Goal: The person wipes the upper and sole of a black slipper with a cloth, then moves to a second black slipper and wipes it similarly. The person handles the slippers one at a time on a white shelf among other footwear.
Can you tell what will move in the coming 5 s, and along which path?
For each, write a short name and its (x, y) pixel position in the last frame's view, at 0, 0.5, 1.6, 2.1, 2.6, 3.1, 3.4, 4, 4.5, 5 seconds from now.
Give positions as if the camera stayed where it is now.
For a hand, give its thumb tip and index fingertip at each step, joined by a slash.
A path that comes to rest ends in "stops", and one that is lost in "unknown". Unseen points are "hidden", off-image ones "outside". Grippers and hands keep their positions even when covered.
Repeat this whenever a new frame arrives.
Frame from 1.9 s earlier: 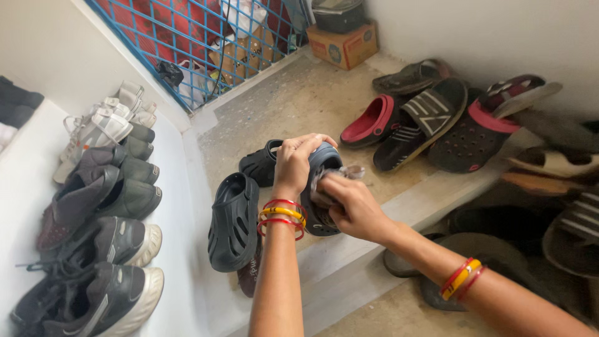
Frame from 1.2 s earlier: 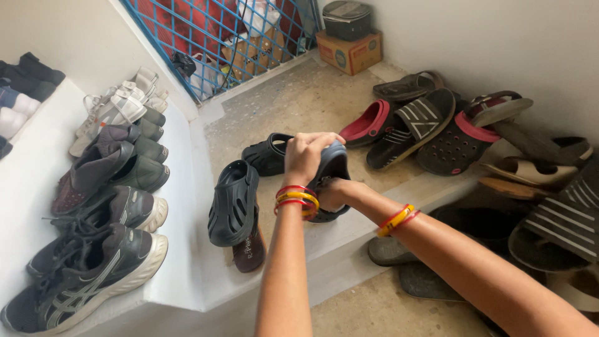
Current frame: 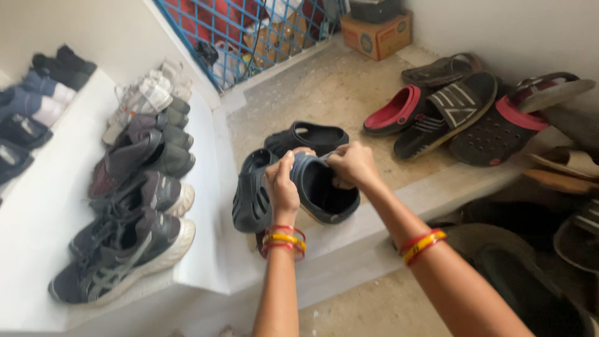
navy clog with cream sole: (324, 189) (342, 198) (331, 196) (345, 202) (343, 200) (345, 196) (342, 193) (337, 195) (336, 200) (327, 198)
crumpled grey cloth: (370, 154) (381, 181) (330, 198) (338, 234) (362, 158) (348, 198) (376, 175) (367, 180) (355, 147) (352, 208)
left hand: (288, 155)/(307, 156) (307, 216)/(306, 220) (345, 240)/(306, 221) (347, 253)/(311, 230) (351, 237)/(310, 192) (343, 227)/(310, 193) (352, 225)/(310, 195) (345, 218)/(310, 195) (323, 216)/(318, 206) (320, 223)/(311, 206)
right hand: (331, 158)/(338, 158) (384, 161)/(388, 159) (304, 216)/(337, 210) (343, 245)/(339, 239) (353, 173)/(360, 163) (354, 231)/(346, 208) (380, 198)/(374, 192) (352, 199)/(357, 185) (344, 161)/(351, 154) (336, 228)/(346, 207)

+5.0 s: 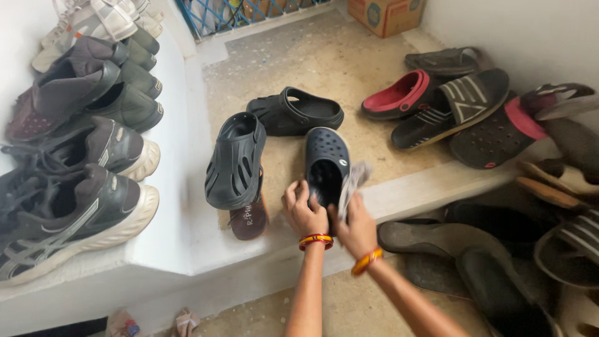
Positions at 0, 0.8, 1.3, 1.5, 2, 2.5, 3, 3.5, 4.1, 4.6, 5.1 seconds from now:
navy clog with cream sole: (327, 173) (324, 183) (320, 174) (321, 180) (323, 169) (320, 182) (262, 126) (293, 107) (243, 131) (191, 162) (195, 182)
crumpled grey cloth: (352, 187) (302, 126) (312, 191) (295, 117) (290, 189) (358, 168) (349, 153) (336, 145) (340, 195) (335, 201) (375, 167)
left hand: (315, 198)/(307, 179) (313, 194)/(298, 178) (310, 196)/(302, 186) (311, 198)/(301, 188) (307, 193)/(255, 196) (303, 194)/(297, 207) (251, 160)/(250, 172) (285, 144)/(293, 161) (220, 148)/(217, 165) (173, 177)/(179, 197) (340, 150)/(297, 152)
right hand: (333, 206)/(346, 185) (300, 160)/(304, 147) (330, 208)/(322, 196) (310, 140)/(306, 126) (294, 198)/(302, 194) (377, 143)/(369, 151) (375, 129)/(352, 126) (323, 175)/(326, 150) (350, 178)/(340, 172) (345, 179)/(335, 179) (368, 162)/(385, 154)

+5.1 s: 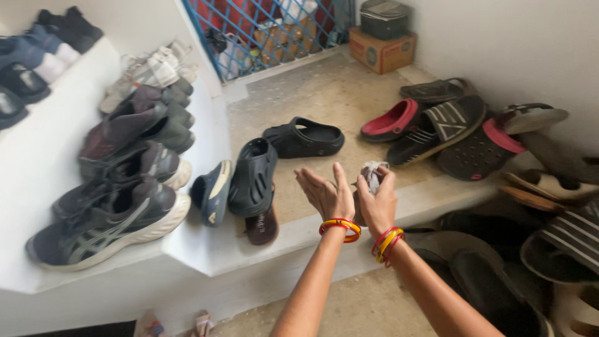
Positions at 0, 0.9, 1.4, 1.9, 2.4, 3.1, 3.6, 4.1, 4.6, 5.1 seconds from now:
crumpled grey cloth: (370, 180) (489, 174) (560, 235) (496, 206) (464, 220) (394, 191) (346, 162) (345, 170) (335, 164) (355, 186)
black slide with white stripes: (566, 240) (566, 240) outside (547, 190) (479, 178) (351, 203) (340, 207) (343, 206) (346, 204) (343, 207)
left hand: (337, 165)/(301, 169) (427, 177)/(408, 164) (483, 228)/(470, 202) (471, 238)/(457, 214) (426, 214)/(417, 187) (368, 208)/(348, 193) (360, 198)/(352, 195) (356, 204)/(353, 194) (332, 180)/(344, 179) (317, 183)/(347, 179)
right hand: (362, 176)/(379, 169) (484, 158)/(501, 146) (562, 231)/(597, 195) (511, 210)/(526, 190) (484, 224)/(481, 202) (412, 189)/(405, 173) (357, 182)/(349, 165) (358, 194)/(349, 182) (335, 182)/(329, 173) (368, 217)/(359, 203)

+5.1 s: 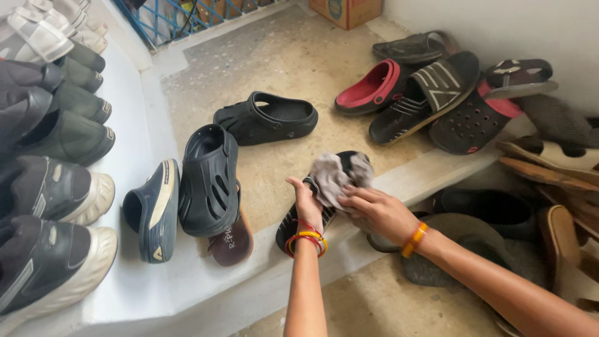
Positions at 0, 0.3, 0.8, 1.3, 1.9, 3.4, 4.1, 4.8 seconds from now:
crumpled grey cloth: (335, 180) (339, 176) (318, 163) (361, 174) (347, 157) (373, 201) (344, 173) (343, 170)
black slide with white stripes: (320, 201) (320, 200) (323, 197) (321, 198) (318, 194) (332, 191) (330, 182) (331, 179)
left hand: (288, 178)/(321, 167) (293, 176)/(317, 168) (303, 175)/(308, 169) (331, 176)/(320, 179) (330, 181)/(319, 183) (324, 178)/(316, 181) (326, 168)/(297, 160) (326, 166)/(298, 157)
right hand: (354, 215)/(342, 200) (347, 183)/(338, 167) (326, 181)/(310, 171) (366, 178)/(355, 162) (366, 168)/(340, 157) (378, 210)/(369, 191) (311, 213)/(325, 188) (317, 210)/(323, 181)

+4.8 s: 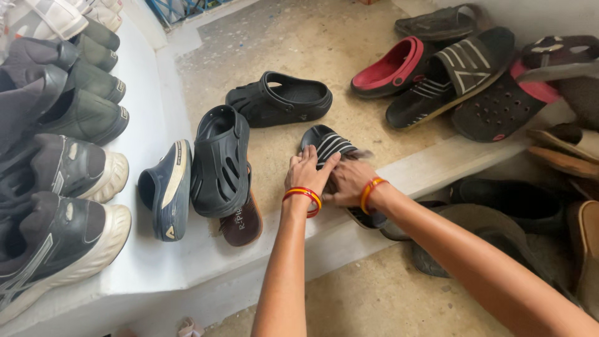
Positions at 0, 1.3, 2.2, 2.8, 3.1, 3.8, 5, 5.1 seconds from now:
crumpled grey cloth: (354, 161) (390, 195) (418, 189) (391, 179) (398, 169) (335, 169) (329, 125) (321, 141)
black slide with white stripes: (342, 170) (343, 172) (345, 171) (342, 170) (347, 178) (348, 182) (349, 181) (353, 187)
left hand: (337, 157)/(309, 146) (343, 157)/(313, 147) (348, 185)/(311, 145) (354, 190)/(315, 153) (359, 195)/(308, 152) (367, 201)/(297, 166) (358, 190)/(314, 156) (355, 188)/(313, 159)
right hand: (325, 202)/(333, 172) (380, 228)/(374, 201) (424, 221)/(415, 196) (363, 209)/(390, 177) (391, 164)/(397, 155) (353, 202)/(339, 192) (340, 128)/(338, 118) (322, 155)/(316, 139)

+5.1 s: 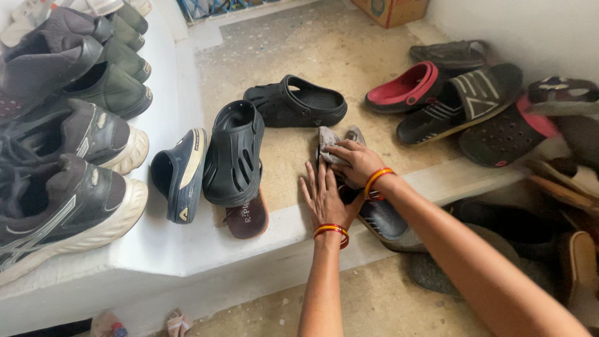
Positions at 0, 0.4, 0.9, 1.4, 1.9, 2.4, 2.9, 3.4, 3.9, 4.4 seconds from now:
crumpled grey cloth: (335, 145) (359, 153) (410, 216) (376, 190) (370, 204) (383, 165) (310, 151) (359, 188) (319, 139) (372, 200)
black slide with white stripes: (363, 192) (359, 183) (366, 201) (356, 203) (357, 195) (359, 196) (355, 193) (356, 201) stops
left hand: (365, 193)/(327, 161) (363, 195)/(329, 161) (358, 191)/(339, 167) (350, 187)/(335, 166) (352, 177)/(336, 160) (375, 195)/(308, 170) (362, 199)/(301, 177) (367, 204)/(296, 180) (335, 194)/(324, 167) (342, 193)/(328, 170)
right hand: (335, 159)/(330, 143) (362, 170)/(366, 150) (412, 224)/(414, 202) (328, 246)/(357, 209) (356, 272)/(355, 209) (409, 169)/(393, 144) (321, 166)/(318, 155) (390, 179)/(377, 179) (332, 148)/(333, 144) (386, 231)/(383, 212)

